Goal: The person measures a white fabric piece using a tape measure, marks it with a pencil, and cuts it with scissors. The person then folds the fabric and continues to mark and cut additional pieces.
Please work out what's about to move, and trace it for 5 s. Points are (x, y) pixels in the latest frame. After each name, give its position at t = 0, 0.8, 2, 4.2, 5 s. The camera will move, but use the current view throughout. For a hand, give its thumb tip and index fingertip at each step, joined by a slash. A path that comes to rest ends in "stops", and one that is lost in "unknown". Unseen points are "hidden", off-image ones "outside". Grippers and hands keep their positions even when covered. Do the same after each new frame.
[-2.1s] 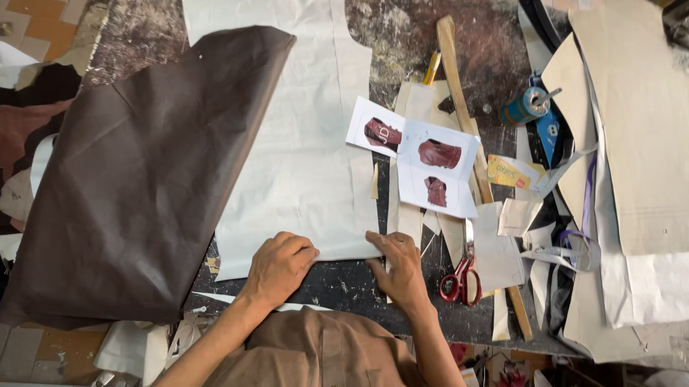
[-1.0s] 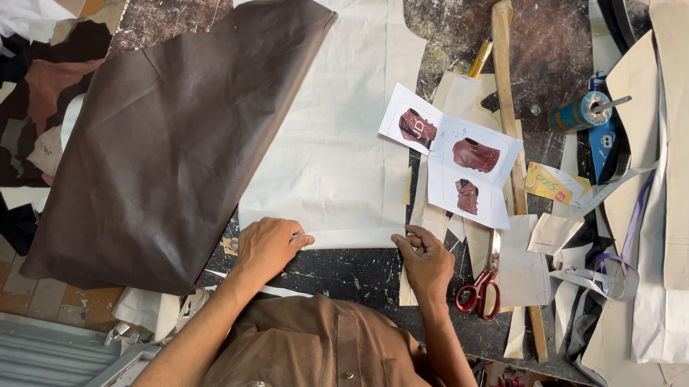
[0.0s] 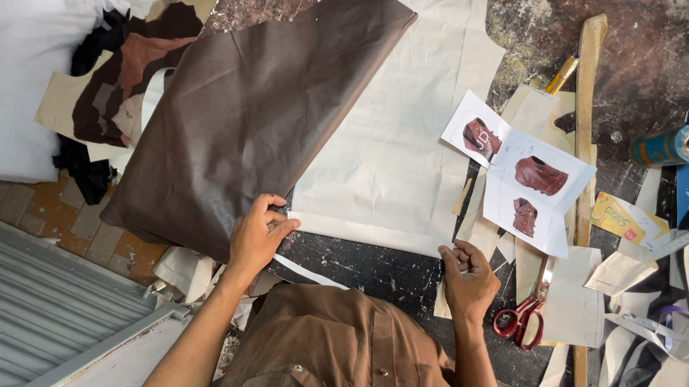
white garment pattern piece: (393, 134) (414, 139) (415, 133) (442, 131) (442, 131)
white and purple tape measure: (665, 320) (665, 320) (665, 320) outside (521, 254)
left hand: (298, 221)/(282, 202) (318, 217)/(292, 205) (325, 248)/(336, 223) (314, 226)/(314, 218) (452, 289)/(451, 284)
right hand: (444, 250)/(458, 245) (458, 245)/(474, 242) (457, 267)/(448, 247) outside (445, 307)/(460, 290)

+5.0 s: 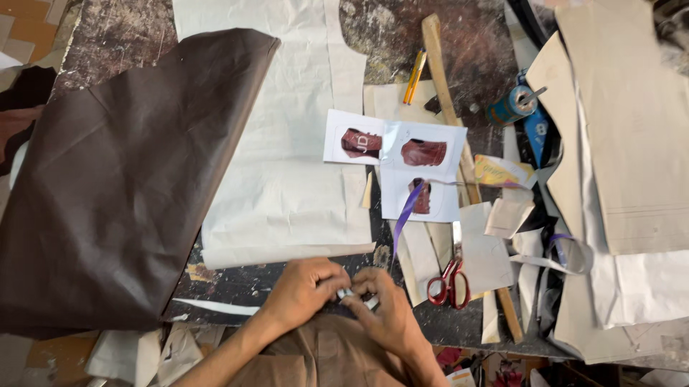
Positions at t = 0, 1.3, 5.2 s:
white and purple tape measure: (401, 231) (421, 228) (486, 299)
left hand: (346, 281)/(347, 277) (316, 267)/(321, 241) unknown
right hand: (347, 300)/(358, 280) (387, 291)/(384, 274) (421, 290)/(419, 278)

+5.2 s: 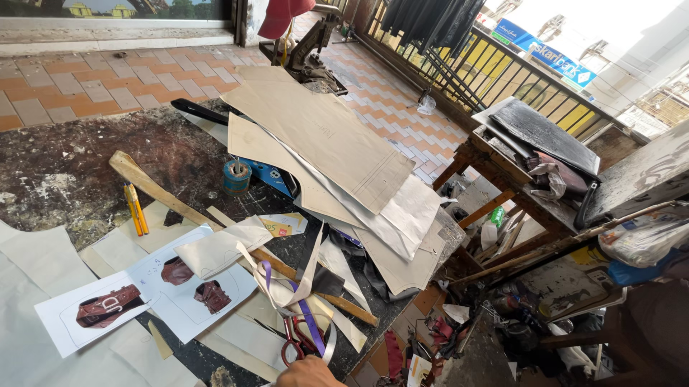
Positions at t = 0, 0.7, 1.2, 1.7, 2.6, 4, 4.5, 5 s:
white garment pattern piece: (43, 296) (43, 296) (43, 296) (43, 296) (43, 296) (43, 296) outside (10, 369)
white and purple tape measure: (310, 328) (310, 323) outside outside outside outside outside outside
right hand: (265, 372)/(257, 363) (258, 364)/(252, 360) outside outside outside (220, 374)/(219, 360) outside outside/(198, 384)

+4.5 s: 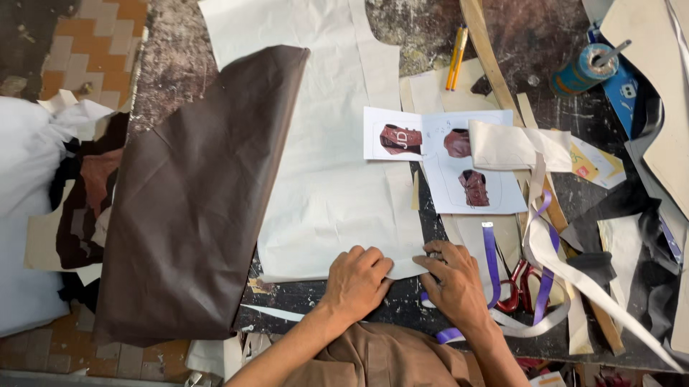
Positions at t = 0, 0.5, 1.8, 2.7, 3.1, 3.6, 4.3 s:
white garment pattern piece: (334, 151) (343, 154) (328, 158) (309, 188) (297, 188) (287, 183) (288, 186)
left hand: (387, 281)/(387, 272) (394, 266)/(383, 265) (303, 272)/(296, 268) (299, 282)/(290, 279) (291, 282)/(282, 275) (265, 280)/(250, 265) (266, 278)/(245, 264)
right hand: (423, 274)/(417, 258) (418, 262)/(425, 257) (391, 298)/(396, 262) (354, 333)/(362, 274) (338, 339)/(345, 275) (326, 343)/(337, 274) (314, 347)/(320, 277)

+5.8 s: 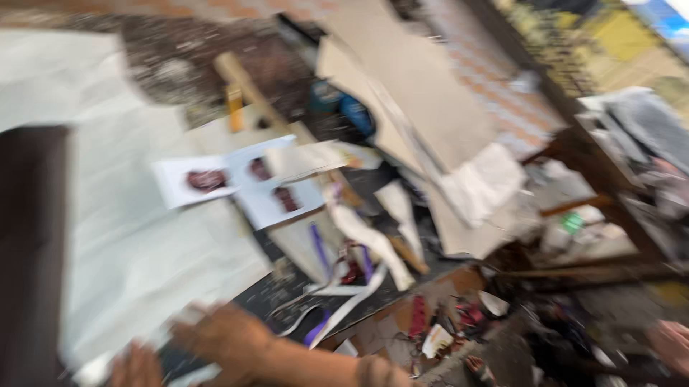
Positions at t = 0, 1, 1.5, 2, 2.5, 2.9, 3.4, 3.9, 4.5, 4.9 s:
white and purple tape measure: (323, 312) (327, 307) (273, 327) (261, 330) (256, 332) (256, 331) (257, 329) (256, 329) (319, 283) (319, 283)
left hand: (188, 373)/(143, 343) (186, 349)/(172, 332) (232, 294)/(225, 292) (230, 285)/(228, 275) (229, 283)/(229, 277) (237, 287)/(226, 276) (235, 286)/(233, 284) (234, 285)/(231, 279) (233, 340)/(218, 300) outside/(118, 351)
right hand: (195, 377)/(174, 327) (316, 254)/(325, 245) (256, 308)/(250, 291) (244, 315)/(241, 297) (245, 314)/(243, 296) (247, 314)/(244, 296) (247, 313)/(245, 295) (251, 311)/(247, 295) (245, 327)/(235, 289) (252, 328)/(244, 280)

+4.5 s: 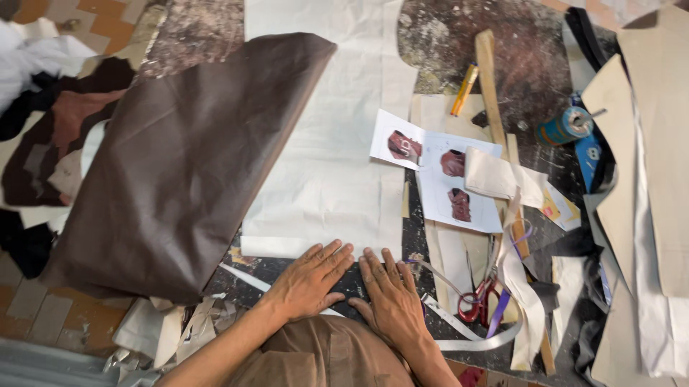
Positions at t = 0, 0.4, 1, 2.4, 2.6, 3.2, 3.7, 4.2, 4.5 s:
white garment pattern piece: (334, 140) (334, 140) (334, 140) (334, 140) (334, 140) (334, 140) (371, 149) (372, 139) (369, 131)
white and purple tape measure: (452, 322) (452, 322) (431, 330) (448, 299) (482, 308) stops
folded brown leather sheet: (188, 167) (188, 167) (188, 167) (186, 153) (180, 154) (180, 167) stops
printed vest reference sheet: (441, 172) (441, 172) (441, 172) (441, 172) (441, 172) (441, 172) (441, 172) (433, 174) (399, 203)
left hand: (342, 300)/(350, 259) (279, 296)/(270, 246) (262, 292)/(255, 286) (204, 175)/(198, 162) (221, 188)/(201, 162) (378, 283)/(372, 251) (413, 297)/(404, 256) (403, 264)/(388, 229) (396, 244)/(393, 217)
right hand: (357, 297)/(368, 260) (359, 301)/(378, 257) (409, 275)/(422, 248) (445, 255)/(458, 233) (399, 278)/(394, 262) (432, 284)/(431, 266) (434, 281)/(438, 254) (482, 234)/(480, 232) (450, 273)/(456, 259)

